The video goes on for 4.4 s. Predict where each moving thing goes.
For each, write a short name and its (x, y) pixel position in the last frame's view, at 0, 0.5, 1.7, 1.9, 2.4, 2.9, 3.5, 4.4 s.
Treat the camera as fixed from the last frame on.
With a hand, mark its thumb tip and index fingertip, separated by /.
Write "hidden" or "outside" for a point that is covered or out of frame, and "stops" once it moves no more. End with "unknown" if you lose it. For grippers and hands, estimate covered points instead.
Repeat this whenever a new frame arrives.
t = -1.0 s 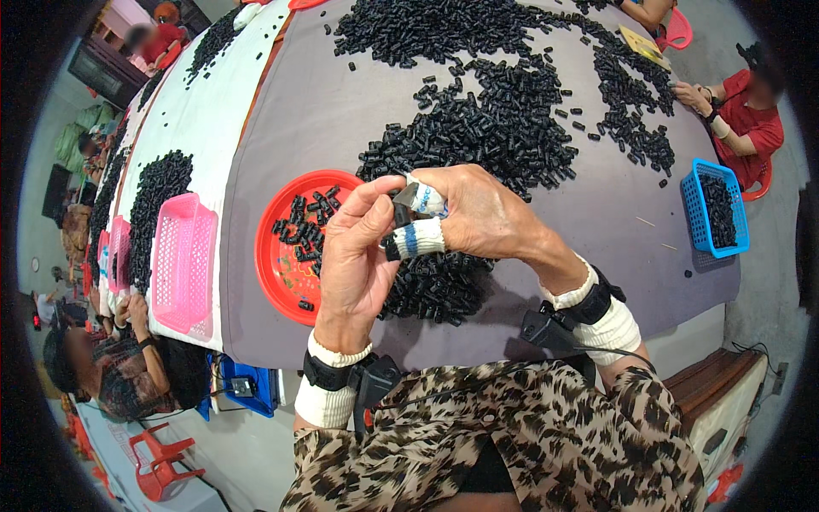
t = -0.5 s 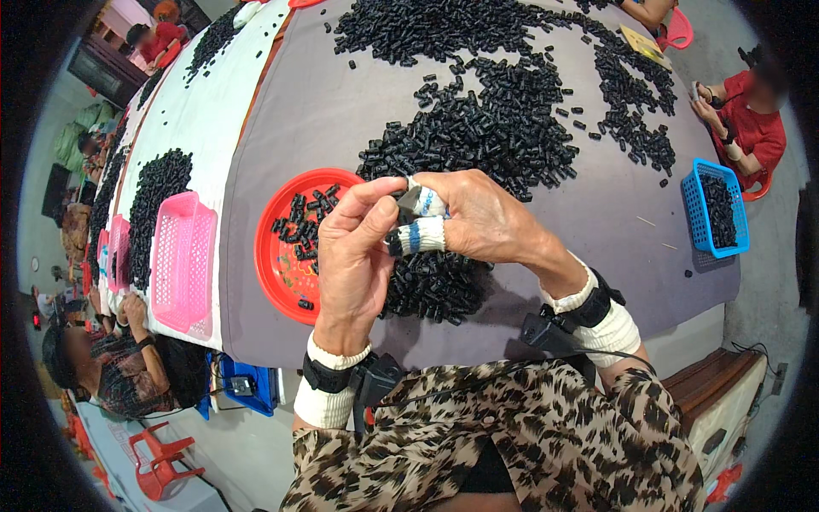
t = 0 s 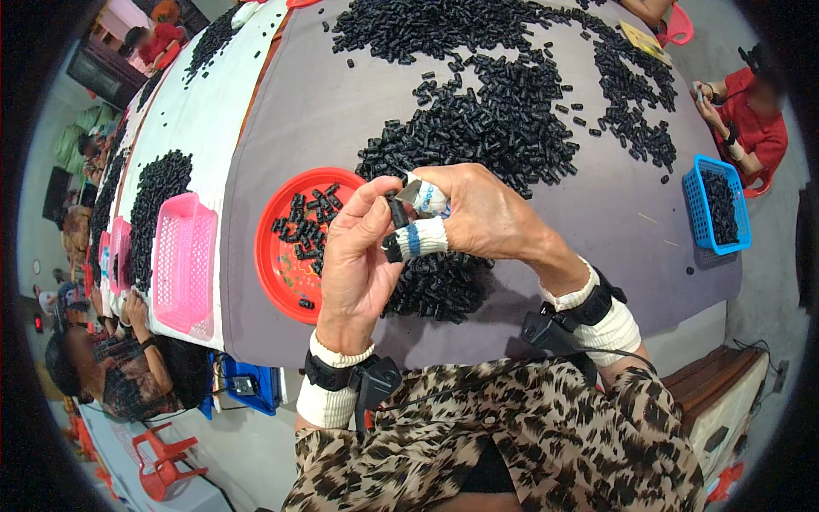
right hand: (394, 244)/(421, 214) (397, 247)/(423, 211) (398, 234)/(423, 208) (399, 239)/(423, 211) (399, 235)/(421, 209) (398, 236)/(418, 208) (397, 240)/(417, 214) (409, 237)/(424, 215)

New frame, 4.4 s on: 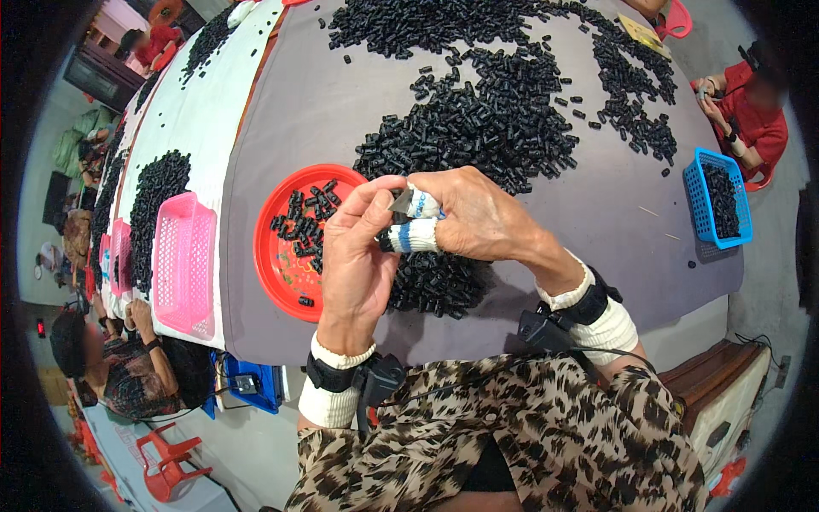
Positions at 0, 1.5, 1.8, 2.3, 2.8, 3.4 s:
small metal trimming blade: (402, 202) hidden hidden (469, 161) (427, 153) (447, 157)
small black plastic cylinder: hidden hidden hidden (411, 197) (385, 194) (395, 206)
left hand: (378, 195)/(395, 177) (430, 212)/(429, 205) (447, 221)/(449, 209) (396, 189)/(400, 177) (365, 197)/(367, 179) (381, 204)/(395, 178)
right hand: (406, 233)/(422, 211) (487, 181)/(487, 187) (483, 188)/(489, 193) (458, 198)/(464, 193) (405, 198)/(412, 179) (424, 206)/(433, 180)

